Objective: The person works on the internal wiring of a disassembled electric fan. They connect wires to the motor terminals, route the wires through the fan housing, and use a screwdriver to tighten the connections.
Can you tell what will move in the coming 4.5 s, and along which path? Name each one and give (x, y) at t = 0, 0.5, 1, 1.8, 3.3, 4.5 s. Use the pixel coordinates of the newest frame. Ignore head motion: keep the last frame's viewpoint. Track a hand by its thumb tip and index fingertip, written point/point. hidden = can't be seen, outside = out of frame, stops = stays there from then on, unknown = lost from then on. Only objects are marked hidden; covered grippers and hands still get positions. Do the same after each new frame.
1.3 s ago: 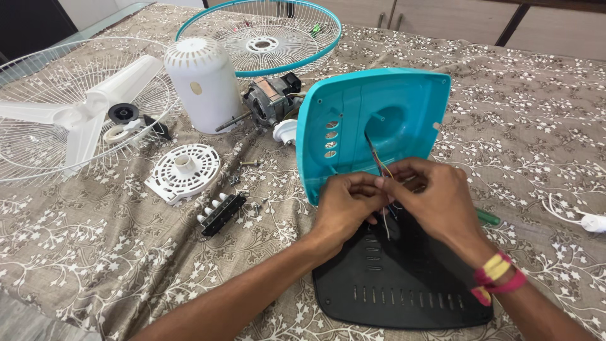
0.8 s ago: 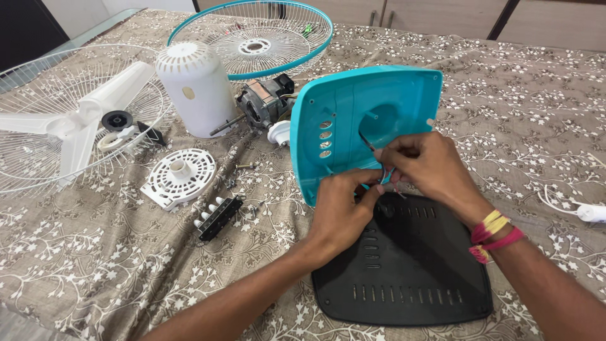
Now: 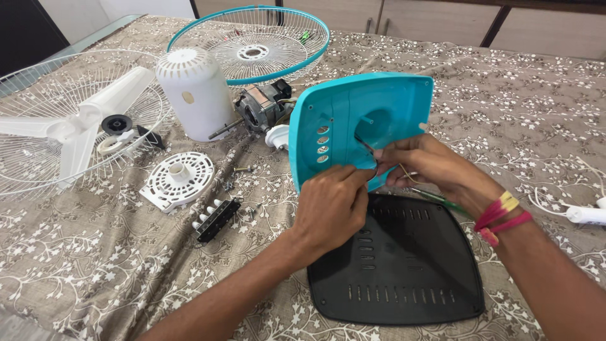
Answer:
bundle of thin fan wires: (384, 158) (392, 154) (395, 161) (405, 155) (385, 187) (407, 196)
left hand: (362, 188)/(371, 173) (351, 186)/(364, 157) (387, 189)/(374, 151) (371, 156)/(380, 143) (392, 202)/(414, 144) (409, 196)/(407, 189)
right hand: (380, 155)/(377, 166) (410, 160)/(411, 176) (418, 169)/(419, 187) (430, 161)/(432, 182) (395, 211)/(389, 197) (424, 198)/(423, 193)

